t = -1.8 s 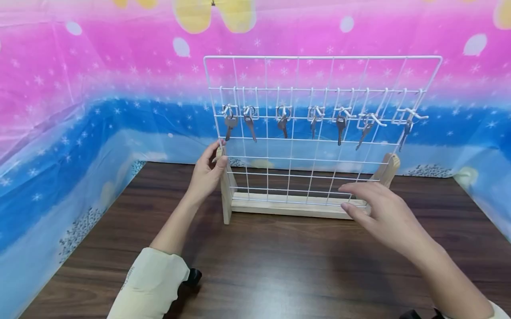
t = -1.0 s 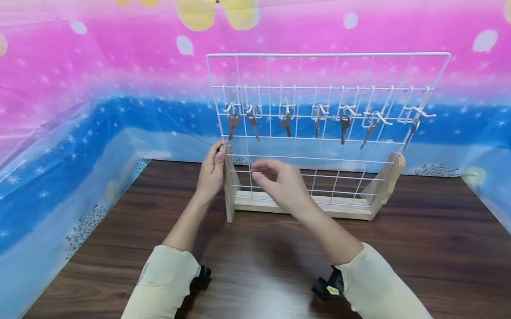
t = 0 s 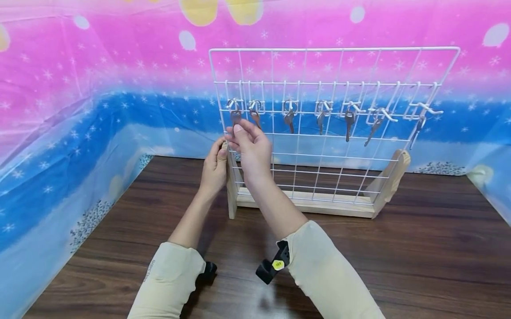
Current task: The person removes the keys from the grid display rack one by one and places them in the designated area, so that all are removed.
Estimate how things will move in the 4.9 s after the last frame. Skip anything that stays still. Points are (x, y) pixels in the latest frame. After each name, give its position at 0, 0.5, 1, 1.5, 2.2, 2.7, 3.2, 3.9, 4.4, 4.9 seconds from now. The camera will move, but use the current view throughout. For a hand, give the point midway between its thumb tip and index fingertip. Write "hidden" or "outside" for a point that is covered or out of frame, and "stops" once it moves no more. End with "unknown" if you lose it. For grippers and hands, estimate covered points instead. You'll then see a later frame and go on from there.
silver key with ring: (236, 119) (229, 125) (231, 129) (256, 160) (275, 208) (276, 226) (273, 237) stops
right hand: (233, 124) (227, 131) (230, 135) (252, 162) (271, 211) (273, 226) (269, 236) stops

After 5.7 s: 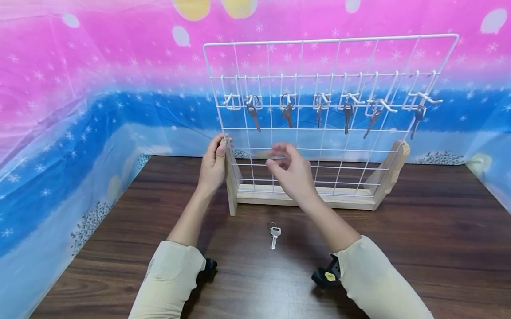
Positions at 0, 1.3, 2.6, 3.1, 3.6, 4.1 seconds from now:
silver key with ring: (253, 115) (251, 116) (259, 146) (282, 182) (302, 198) (306, 213)
right hand: (264, 155) (248, 124) (259, 153) (277, 186) (295, 203) (299, 217)

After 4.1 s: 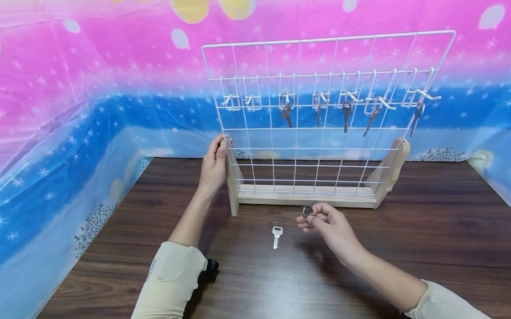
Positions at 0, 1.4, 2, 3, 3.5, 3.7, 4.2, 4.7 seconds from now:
silver key with ring: (307, 213) (295, 233) (294, 242) (295, 233) stops
right hand: (301, 216) (291, 231) (294, 241) (294, 234) (295, 229) (300, 212) (294, 162) (281, 132)

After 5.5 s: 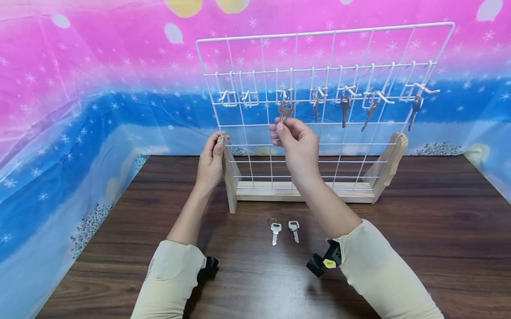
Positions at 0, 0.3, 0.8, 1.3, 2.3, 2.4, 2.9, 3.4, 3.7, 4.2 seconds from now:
silver key with ring: (284, 112) (287, 114) (287, 120) (301, 113) (335, 161) (333, 167) (323, 197) (324, 205) (320, 215) (315, 226)
right hand: (270, 125) (271, 128) (274, 130) (287, 126) (323, 168) (323, 173) (314, 198) (316, 207) (314, 215) (308, 226)

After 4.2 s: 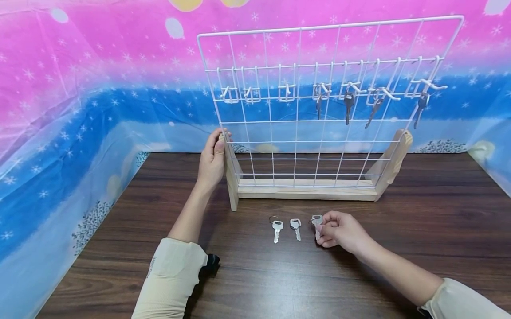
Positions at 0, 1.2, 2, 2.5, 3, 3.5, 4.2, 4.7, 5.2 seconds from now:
silver key with ring: (319, 105) (319, 105) (319, 105) (319, 105) (319, 105) (319, 105) (318, 105) (328, 114) (334, 112)
right hand: (310, 224) (310, 227) (311, 225) (315, 181) (315, 129) (308, 112) (307, 116) (315, 123) (324, 122)

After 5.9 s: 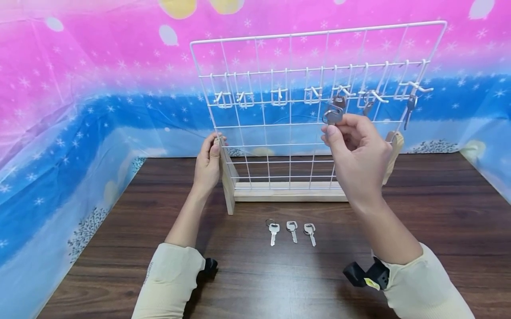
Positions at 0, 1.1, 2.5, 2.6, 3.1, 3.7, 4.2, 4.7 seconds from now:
silver key with ring: (333, 116) (341, 171) (332, 219) (332, 220) (328, 226) stops
right hand: (322, 125) (333, 174) (326, 216) (325, 218) (321, 223) stops

